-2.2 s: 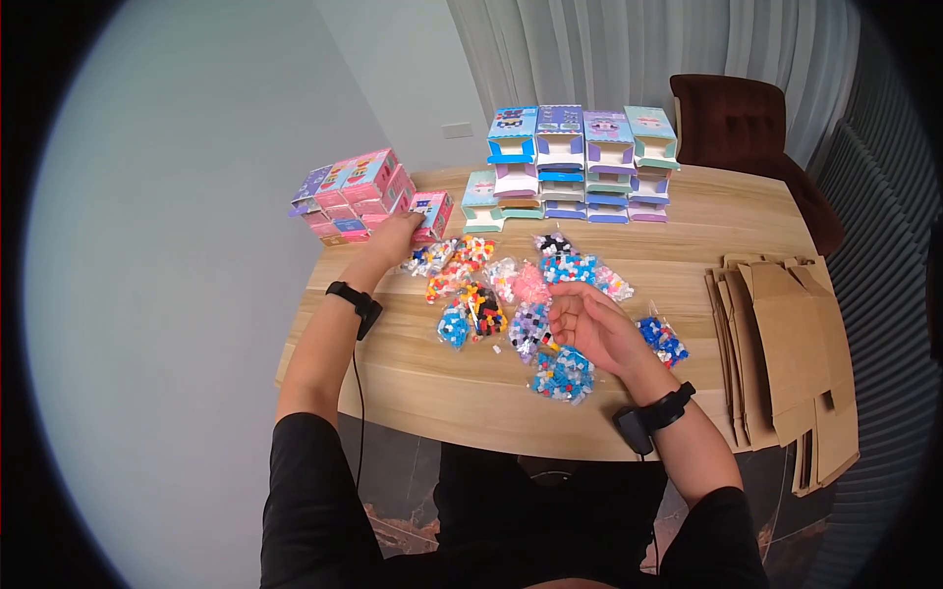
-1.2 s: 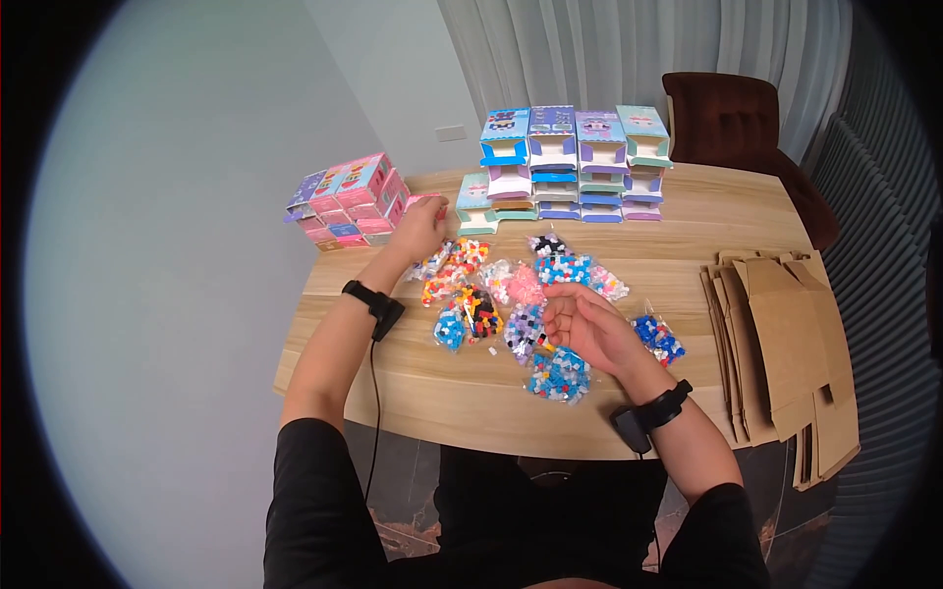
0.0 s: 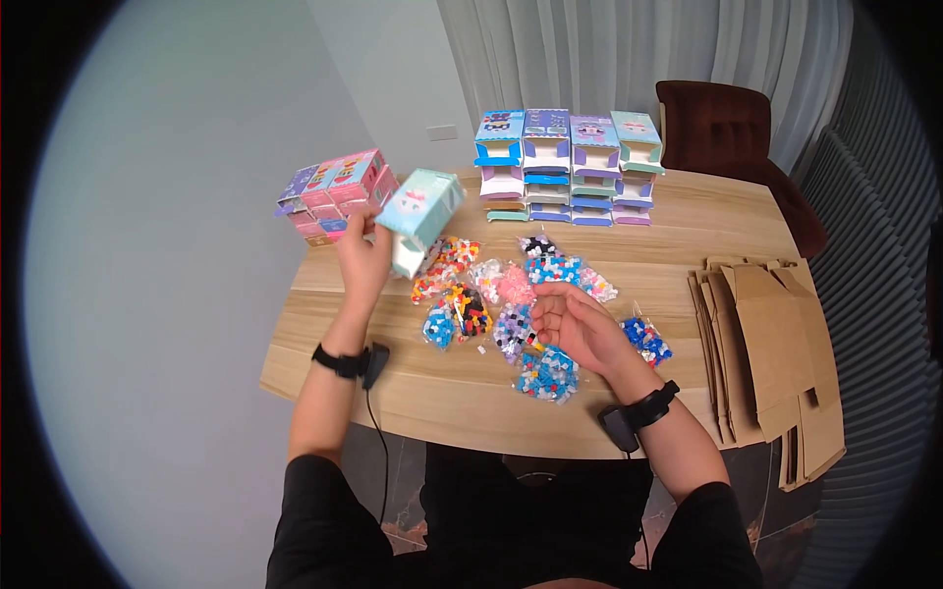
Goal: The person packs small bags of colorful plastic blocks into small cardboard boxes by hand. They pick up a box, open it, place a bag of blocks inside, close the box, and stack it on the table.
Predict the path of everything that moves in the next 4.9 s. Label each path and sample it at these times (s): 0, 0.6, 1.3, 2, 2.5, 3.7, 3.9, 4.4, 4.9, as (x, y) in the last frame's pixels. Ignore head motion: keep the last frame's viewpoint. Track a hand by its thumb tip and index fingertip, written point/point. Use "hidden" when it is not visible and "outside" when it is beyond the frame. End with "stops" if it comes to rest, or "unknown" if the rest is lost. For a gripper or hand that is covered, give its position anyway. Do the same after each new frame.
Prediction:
mint green cardboard box: (420, 211) (571, 270) (607, 250) (593, 250) (577, 257) (574, 273) (578, 274) (582, 275) (555, 267)
red, yellow and white block piece: (533, 346) (533, 346) (544, 328) (484, 254) (486, 232) (514, 265) (523, 264) hidden hidden
left hand: (383, 223)/(381, 212) (519, 261)/(524, 247) (530, 345)/(545, 306) (479, 260)/(485, 232) (498, 243)/(483, 220) (515, 266)/(510, 239) (518, 270)/(513, 243) (520, 286)/(520, 253) (519, 288)/(497, 265)
right hand: (572, 297)/(541, 288) (625, 266)/(589, 245) (634, 265)/(602, 245) (629, 267)/(596, 248) (601, 287)/(581, 255) (601, 290)/(569, 260) (604, 285)/(572, 262) (604, 282)/(572, 260) (591, 283)/(564, 258)

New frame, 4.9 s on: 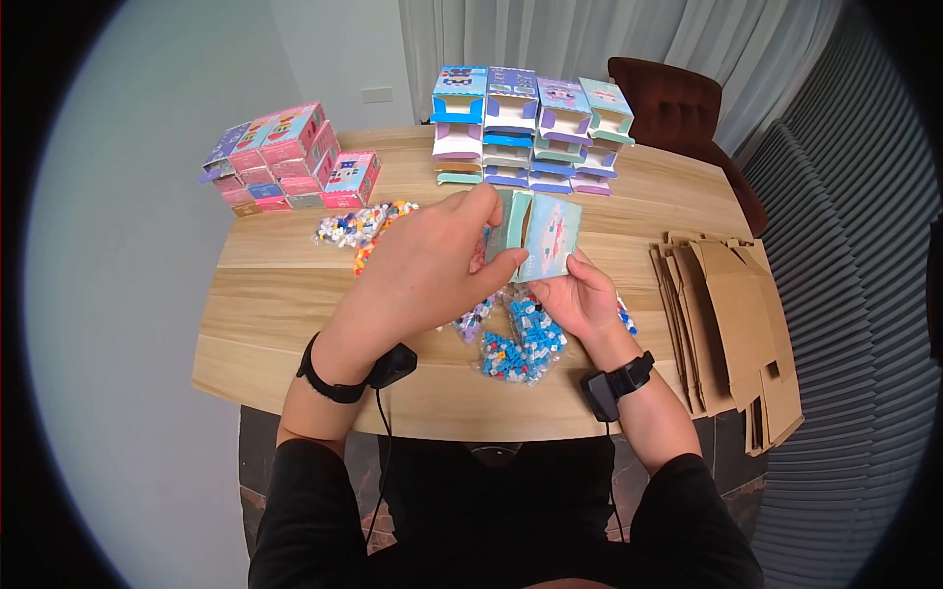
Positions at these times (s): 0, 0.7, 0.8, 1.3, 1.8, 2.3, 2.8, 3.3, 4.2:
mint green cardboard box: (541, 236) (536, 235) (535, 233) (530, 240) (510, 244) (397, 162) (360, 156) (355, 158) (346, 162)
left hand: (510, 259)/(485, 232) (515, 258)/(482, 233) (513, 263)/(480, 233) (525, 295)/(504, 251) (486, 300)/(483, 255) (390, 209)/(358, 197) (366, 180)/(342, 158) (366, 173)/(340, 163) (415, 232)/(400, 236)
right hand: (575, 254)/(541, 226) (566, 256)/(539, 230) (565, 254)/(535, 229) (559, 252)/(530, 229) (556, 258)/(535, 223) (571, 252)/(531, 229) (565, 260)/(527, 236) (564, 258)/(526, 243) (567, 254)/(530, 244)

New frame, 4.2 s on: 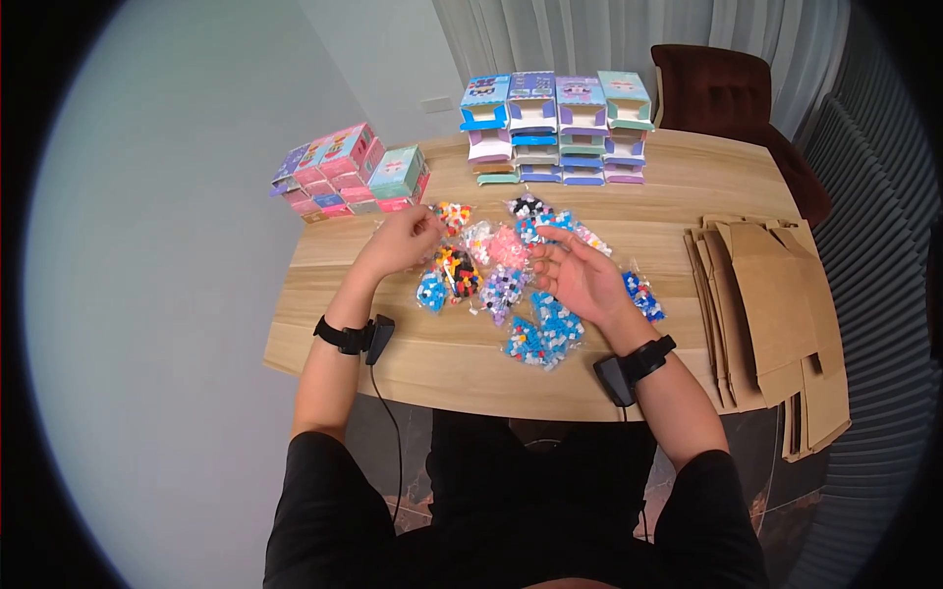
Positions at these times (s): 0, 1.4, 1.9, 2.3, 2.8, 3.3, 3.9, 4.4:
bag of black, yellow and red blocks: (458, 272) (507, 248) (529, 261) (527, 263) (526, 265) (551, 263) (550, 244) (550, 249)
blue cardboard box: (485, 100) (485, 100) (485, 100) (485, 101) (476, 111) (448, 170) (498, 300) (490, 317)
left hand: (443, 228)/(434, 232) (479, 216)/(476, 222) (476, 143)/(487, 156) (473, 116)/(489, 140) (454, 143)/(464, 146) (372, 201)/(402, 173) (459, 254)/(487, 255) (475, 258)/(494, 259)
right hand: (573, 239)/(540, 232) (553, 252)/(534, 229) (550, 253)/(532, 240) (549, 254)/(530, 241) (548, 254)/(529, 240) (571, 263)/(542, 231) (564, 245)/(553, 218) (555, 264)/(554, 228)

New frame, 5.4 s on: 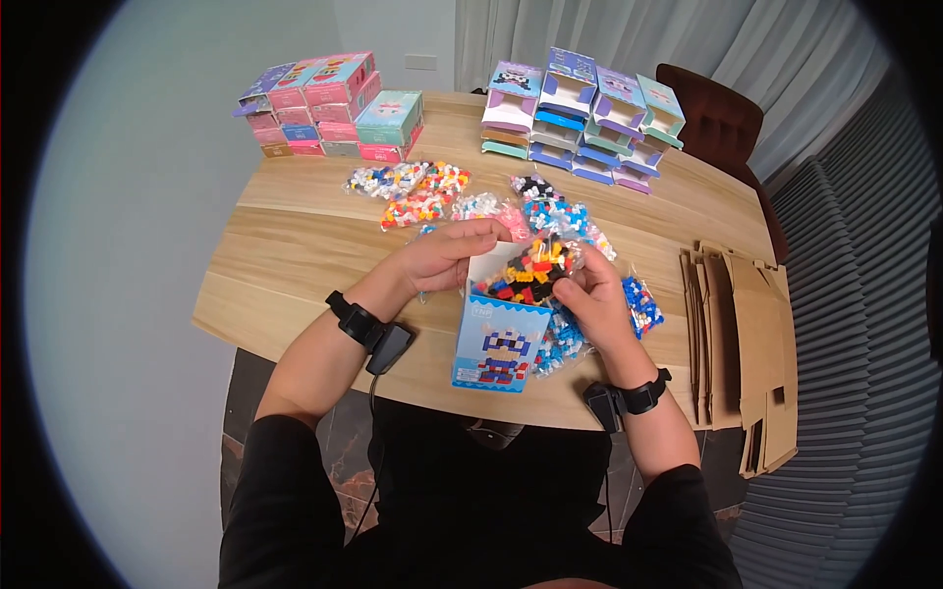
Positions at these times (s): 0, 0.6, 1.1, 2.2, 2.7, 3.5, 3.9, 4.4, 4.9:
bag of black, yellow and red blocks: (533, 269) (515, 293) (510, 284) (480, 259) hidden hidden hidden hidden hidden
blue cardboard box: (500, 336) (478, 346) (477, 337) (480, 286) (506, 261) (497, 259) (499, 260) (522, 256) (549, 258)
left hand: (493, 234)/(512, 240) (497, 249)/(509, 251) (500, 241)/(509, 245) (457, 183)/(470, 190) (467, 207)/(505, 183) (462, 201)/(491, 195) (458, 203)/(496, 205) (458, 205)/(501, 205) (484, 262)/(484, 239)
right hand: (550, 282)/(551, 237) (540, 295)/(539, 282) (542, 287)/(548, 258) (508, 326)/(510, 274) (534, 283)/(534, 253) (521, 302)/(531, 235) (523, 297)/(531, 239) (561, 255)/(561, 238) (580, 237)/(569, 240)

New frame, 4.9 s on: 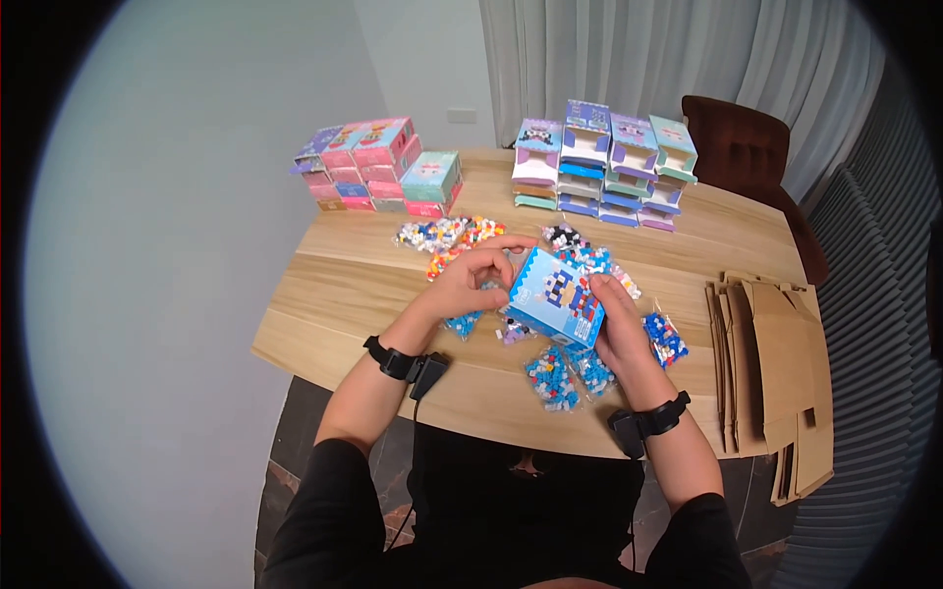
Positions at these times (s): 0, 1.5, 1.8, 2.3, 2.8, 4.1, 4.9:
blue cardboard box: (557, 297) (431, 157) stops
lilac cardboard box: (538, 150) (538, 150) (538, 150) (538, 150) (538, 150) (508, 212) (560, 284)
left hand: (508, 303)/(509, 284) (439, 173)/(413, 165) (450, 188)/(453, 163) (443, 188)/(454, 156) (461, 181)/(469, 152) (477, 212)/(483, 194) (477, 339)/(466, 302)
right hand: (596, 278)/(588, 282) (626, 271)/(604, 269) (623, 275)/(601, 270) (622, 279)/(602, 269) (620, 278)/(600, 271) (617, 267)/(585, 266) (607, 276)/(579, 266)

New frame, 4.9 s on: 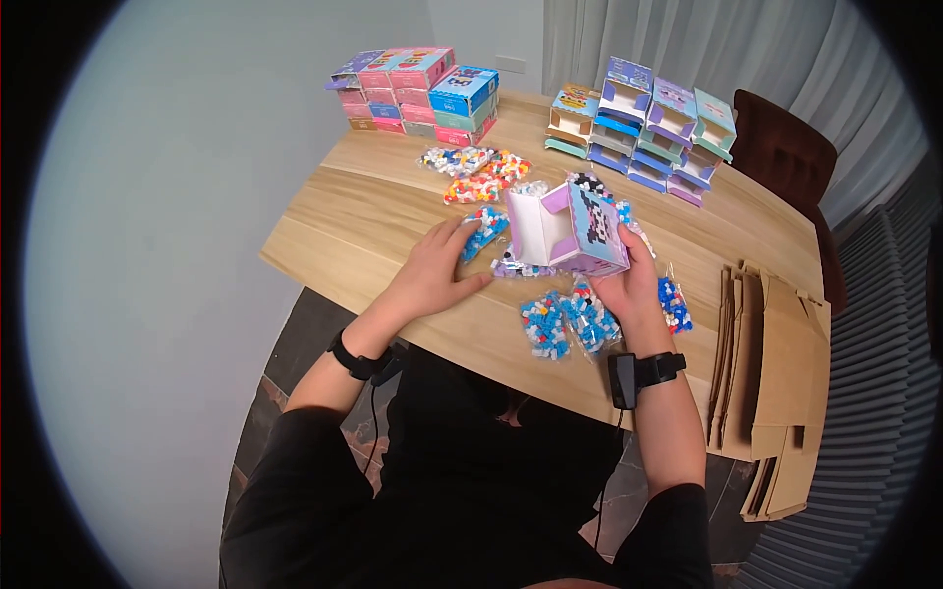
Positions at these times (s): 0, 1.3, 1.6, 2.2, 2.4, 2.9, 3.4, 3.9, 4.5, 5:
lilac cardboard box: (575, 227) (579, 232) (598, 228) (600, 219) (603, 211) (593, 212) (587, 206) (594, 212) stops
bag of blue and white blocks: (482, 233) (522, 135) (595, 115) (595, 161) (571, 150) (565, 177) (541, 167) (476, 220) (467, 235) (570, 85)
left hand: (480, 263)/(475, 224) (485, 125)/(525, 128) (553, 95)/(585, 112) (575, 147)/(590, 126) (540, 138)/(557, 119) (538, 147)/(556, 135) (555, 141)/(564, 128) (531, 151)/(535, 141) (463, 255)/(476, 214) (552, 107)/(542, 15)
right hand: (623, 225)/(597, 211) (624, 225)/(598, 208) (636, 223)/(606, 206) (640, 220)/(615, 198) (642, 219)/(615, 196) (632, 224)/(603, 202) (626, 224)/(602, 204) (633, 227)/(607, 206) (638, 228)/(613, 206) (638, 225)/(611, 200)

